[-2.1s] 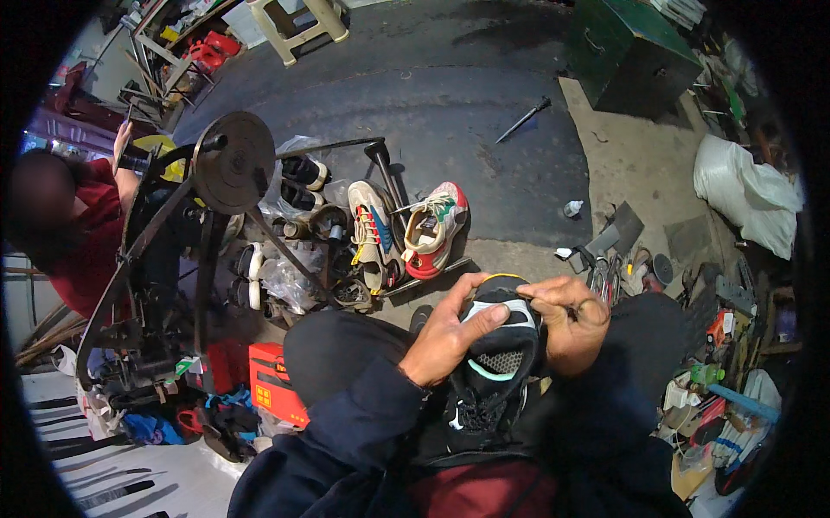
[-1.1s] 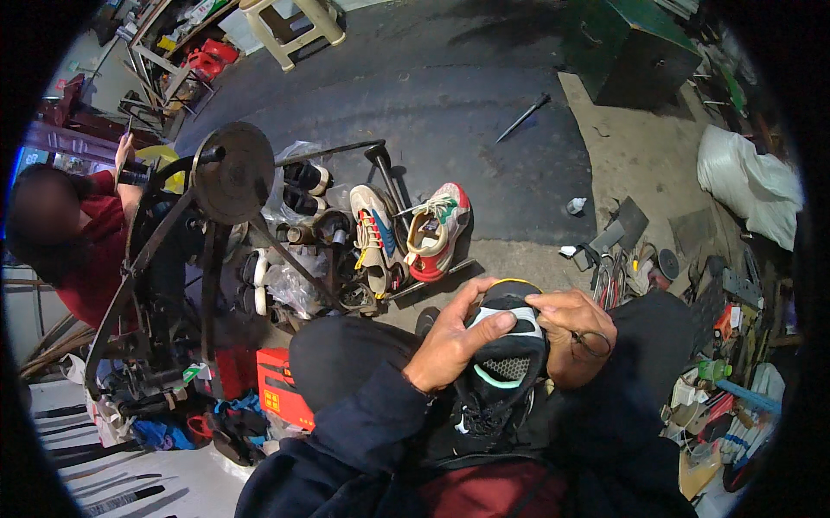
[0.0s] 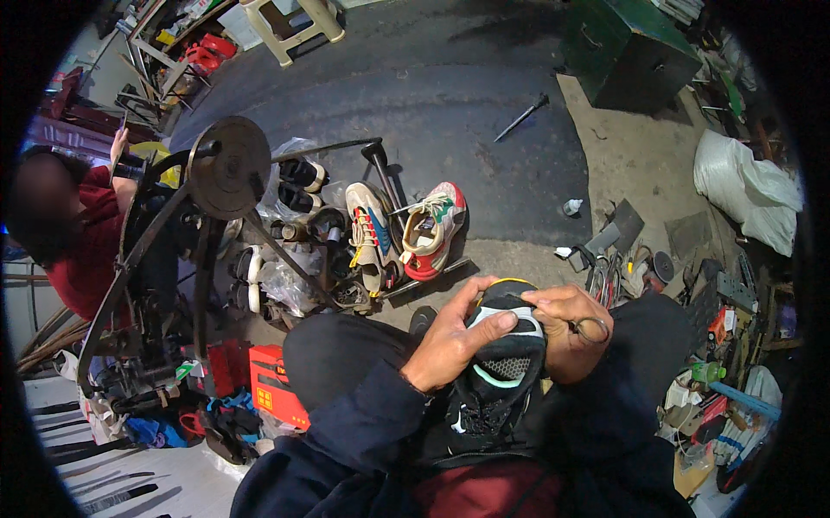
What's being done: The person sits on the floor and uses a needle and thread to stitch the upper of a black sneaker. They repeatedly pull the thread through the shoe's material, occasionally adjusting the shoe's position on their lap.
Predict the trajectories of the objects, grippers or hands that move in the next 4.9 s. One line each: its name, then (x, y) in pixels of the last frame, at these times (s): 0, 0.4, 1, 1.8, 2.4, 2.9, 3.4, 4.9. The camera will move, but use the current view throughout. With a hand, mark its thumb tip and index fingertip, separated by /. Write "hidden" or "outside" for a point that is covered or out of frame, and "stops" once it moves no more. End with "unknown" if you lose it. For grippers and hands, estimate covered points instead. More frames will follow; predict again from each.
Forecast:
small metal scissors: (568, 322) (576, 323) (588, 298) (577, 277) (566, 284) (584, 289) (573, 292) (581, 324)
right hand: (533, 306)/(544, 303) (541, 312)/(552, 309) (558, 288)/(562, 291) (543, 289)/(541, 289) (533, 289)/(542, 291) (544, 294)/(550, 292) (540, 307)/(543, 300) (552, 318)/(557, 313)

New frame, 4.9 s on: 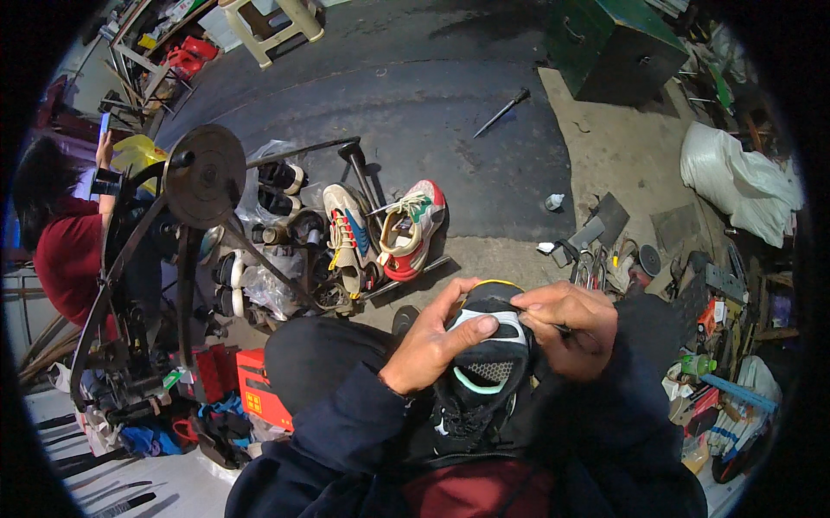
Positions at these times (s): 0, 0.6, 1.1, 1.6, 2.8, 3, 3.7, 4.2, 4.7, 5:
small metal scissors: (558, 326) (560, 326) (548, 330) (564, 319) (548, 330) (549, 333) (550, 340) (560, 314) (567, 279) (581, 313)
left hand: (495, 321)/(492, 288) (488, 318)/(489, 290) (493, 319)/(489, 288) (494, 322)/(492, 290) (494, 323)/(490, 288) (492, 320)/(490, 286) (494, 325)/(489, 286) (503, 331)/(491, 286) (504, 341)/(499, 298) (500, 336)/(495, 294)
right hand: (528, 321)/(533, 316) (517, 312)/(535, 312) (515, 314)/(529, 310) (528, 311)/(539, 308) (518, 319)/(532, 313) (523, 323)/(536, 316) (519, 323)/(531, 317) (525, 308)/(534, 311) (535, 294)/(543, 295) (546, 316)/(555, 315)

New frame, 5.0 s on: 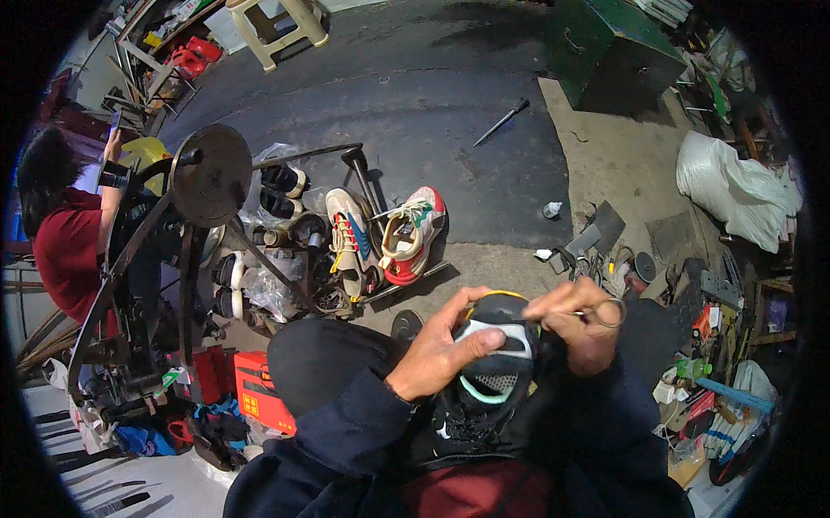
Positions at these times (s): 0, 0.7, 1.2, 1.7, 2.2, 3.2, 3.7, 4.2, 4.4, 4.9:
small metal scissors: (580, 313) (555, 337) (550, 328) (557, 350) (540, 333) (539, 328) (556, 333) (543, 334) (545, 334) (547, 327)
left hand: (502, 336)/(496, 296) (498, 328)/(490, 294) (496, 325)/(489, 290) (505, 325)/(494, 291) (494, 321)/(487, 295) (502, 327)/(491, 294) (526, 342)/(504, 302) (517, 341)/(498, 300) (512, 335)/(498, 300) (512, 332)/(501, 298)
right hand: (546, 317)/(555, 315) (526, 328)/(538, 325) (522, 324)/(535, 315) (553, 369)/(540, 327) (527, 326)/(524, 316) (541, 322)/(536, 314) (563, 337)/(561, 336) (542, 338)/(540, 330) (539, 333)/(536, 326) (547, 332)/(539, 326)

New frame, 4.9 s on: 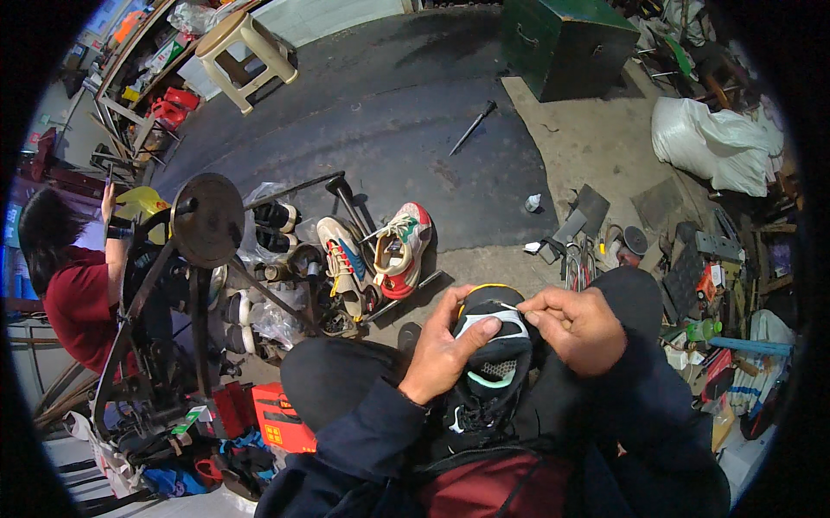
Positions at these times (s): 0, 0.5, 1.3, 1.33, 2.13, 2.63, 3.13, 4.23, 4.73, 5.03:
small metal scissors: (532, 312) (525, 313) (523, 314) (523, 314) (522, 314) (528, 310) (518, 307) (519, 307) (524, 309) (516, 306)
right hand: (533, 317)/(524, 313) (519, 313)/(514, 308) (519, 309)/(514, 304) (519, 310)/(515, 305) (520, 311)/(514, 304) (532, 311)/(525, 304) (522, 307)/(511, 299) stops

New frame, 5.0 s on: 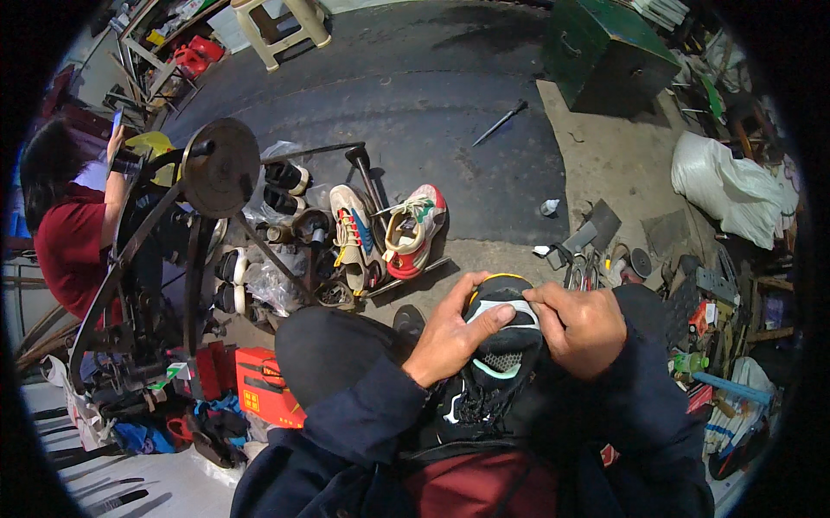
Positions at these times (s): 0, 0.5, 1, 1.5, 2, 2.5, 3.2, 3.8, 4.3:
black sneaker with mint and yellow trim: (494, 354) (493, 353) (490, 354) (488, 353) (454, 367) (453, 361) (450, 353) stops
small metal scissors: (534, 303) (538, 303) (534, 300) (547, 309) (542, 350) (541, 334) (538, 327) (534, 347) (530, 351)
left hand: (512, 310)/(500, 283) (507, 308)/(500, 282) (507, 312)/(498, 280) (497, 308)/(492, 276) (407, 300)/(462, 275) (412, 275)/(455, 267) (408, 267)/(448, 262) (406, 263)/(447, 261) (397, 260)/(441, 261)
right hand: (540, 308)/(533, 297) (538, 302)/(532, 296) (534, 298)/(527, 292) (555, 314)/(541, 302) (524, 360)/(523, 329) (521, 346)/(522, 329) (522, 340)/(524, 328) (507, 364)/(509, 359) (513, 358)/(510, 354)

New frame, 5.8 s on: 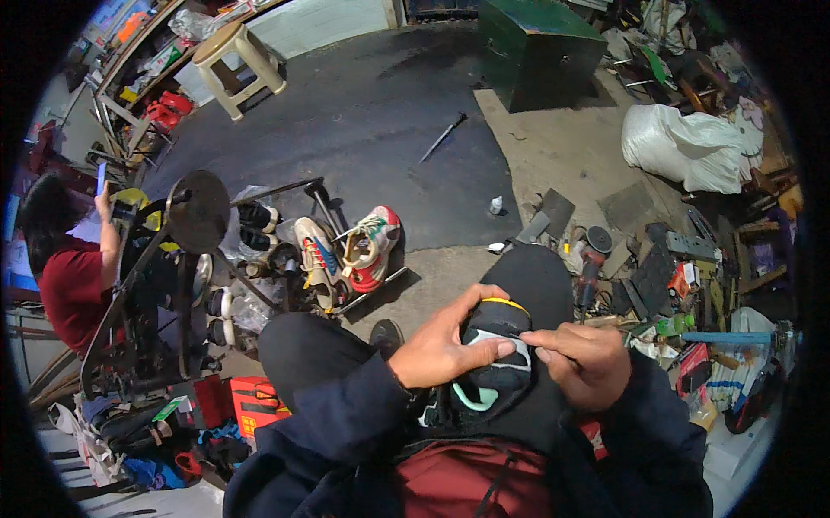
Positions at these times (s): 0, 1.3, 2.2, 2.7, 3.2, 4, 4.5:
black sneaker with mint and yellow trim: (485, 366) (471, 359) stops
small metal scissors: (534, 343) (528, 330) (518, 324) stops
left hand: (511, 350)/(508, 297) (494, 337)/(493, 291) (495, 332)/(494, 292) (490, 330)/(489, 290) (490, 326)/(491, 289) (489, 326)/(489, 289) (495, 329)/(494, 290)
right hand: (551, 353)/(531, 335) (534, 337)/(520, 324) (523, 347)/(519, 329) (517, 326)/(508, 318) (520, 329)/(508, 313) (515, 329)/(508, 315) (528, 339)/(517, 322)

